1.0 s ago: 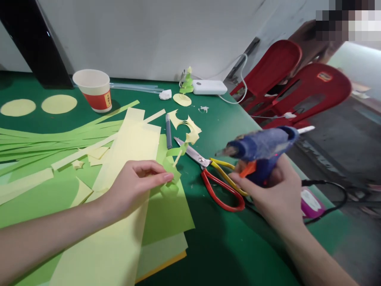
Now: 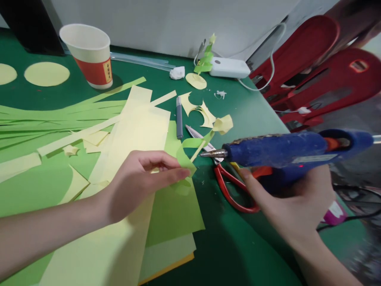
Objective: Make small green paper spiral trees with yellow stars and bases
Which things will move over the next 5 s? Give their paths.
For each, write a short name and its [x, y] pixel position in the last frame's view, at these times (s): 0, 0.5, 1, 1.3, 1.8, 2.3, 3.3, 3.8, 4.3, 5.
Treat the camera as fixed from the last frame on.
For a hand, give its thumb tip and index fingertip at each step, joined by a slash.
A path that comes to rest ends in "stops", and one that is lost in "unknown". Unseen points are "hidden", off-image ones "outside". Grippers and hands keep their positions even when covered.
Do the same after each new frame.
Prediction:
blue hot glue gun: [289, 154] [286, 154] [292, 154] [294, 154] [298, 158] [301, 158] [341, 121] [358, 105] [265, 137] [263, 139]
green paper spiral tree with yellow star and stem: [196, 152] [196, 152] [196, 152] [196, 152] [195, 152] [196, 154] [195, 150] [199, 144] [196, 148] [197, 153]
right hand: [243, 168]/[266, 163] [244, 167]/[272, 171] [244, 165]/[277, 166] [245, 167]/[280, 168] [246, 167]/[283, 182] [245, 167]/[282, 161] unknown

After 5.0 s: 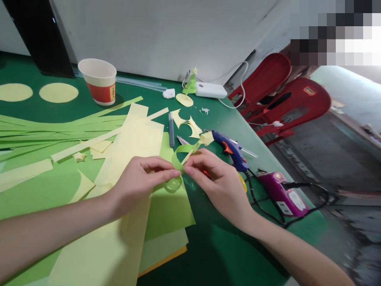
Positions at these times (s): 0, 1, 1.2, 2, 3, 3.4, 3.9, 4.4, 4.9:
green paper spiral tree with yellow star and stem: [186, 156] [189, 157] [189, 157] [190, 155] [192, 156] [193, 159] [193, 159] [197, 160] [196, 160]
left hand: [183, 173]/[179, 178] [182, 172]/[184, 175] [183, 172]/[186, 175] [182, 173]/[185, 174] [184, 175]/[188, 176] [185, 179]/[191, 181] [185, 180]/[190, 181] [188, 180]/[191, 178] [186, 178]/[192, 177]
right hand: [186, 166]/[185, 173] [196, 161]/[196, 170] [196, 162]/[198, 170] [197, 162]/[198, 168] [190, 166]/[215, 158] [191, 169]/[209, 156] [191, 169]/[206, 153] [190, 166]/[206, 153] [187, 171]/[205, 154]

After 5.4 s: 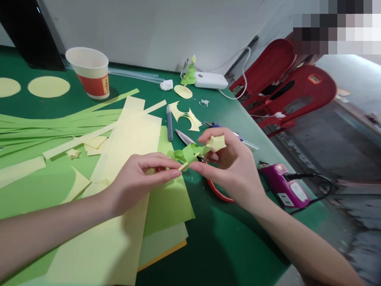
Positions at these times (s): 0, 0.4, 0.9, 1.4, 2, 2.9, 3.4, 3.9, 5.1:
green paper spiral tree with yellow star and stem: [192, 153] [192, 155] [193, 154] [198, 157] [196, 156] [203, 152] [188, 149] [185, 145] [178, 143]
left hand: [183, 173]/[187, 172] [184, 172]/[183, 168] [184, 173]/[184, 168] [181, 181]/[185, 185] [175, 164]/[178, 145] [190, 182]/[172, 199] [183, 176]/[174, 201] [184, 177]/[177, 198] [179, 171]/[157, 192]
right hand: [185, 165]/[201, 143] [199, 152]/[200, 151] [200, 152]/[205, 157] [208, 142]/[210, 149] [203, 145]/[208, 150] [213, 147]/[217, 151] [207, 152]/[214, 142] [184, 169]/[185, 174] unknown

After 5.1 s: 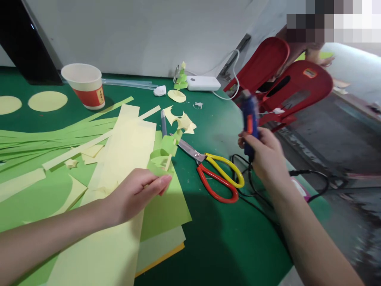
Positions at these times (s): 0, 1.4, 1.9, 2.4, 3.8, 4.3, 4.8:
blue hot glue gun: hidden [234, 157] [233, 158] [235, 157] [222, 137] [227, 140] [227, 140]

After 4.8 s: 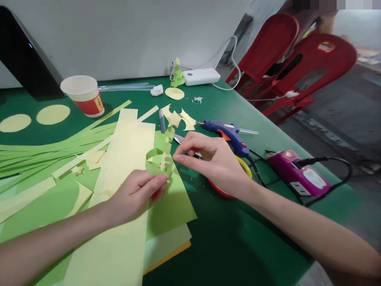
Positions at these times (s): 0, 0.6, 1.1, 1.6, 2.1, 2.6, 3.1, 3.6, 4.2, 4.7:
right hand: [174, 158]/[176, 163] [186, 148]/[191, 152] [183, 147]/[188, 151] [170, 158]/[173, 160] [183, 143]/[188, 151] [171, 158]/[172, 157] [174, 157]/[173, 159] [177, 157]/[173, 159] [176, 161]/[176, 168] [176, 163]/[177, 172]

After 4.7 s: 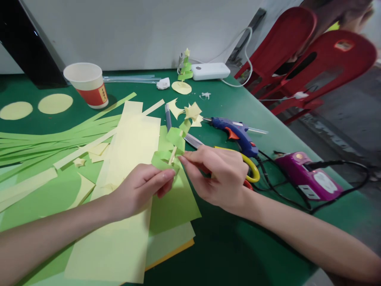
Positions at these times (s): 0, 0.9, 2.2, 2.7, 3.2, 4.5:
green paper spiral tree with yellow star and stem: [174, 145] [170, 139] [175, 143] [176, 143] [176, 143] [188, 146]
right hand: [184, 158]/[185, 168] [182, 160]/[184, 167] [180, 152]/[185, 156] [182, 148]/[186, 152] [183, 151]/[184, 157] [187, 163]/[194, 174]

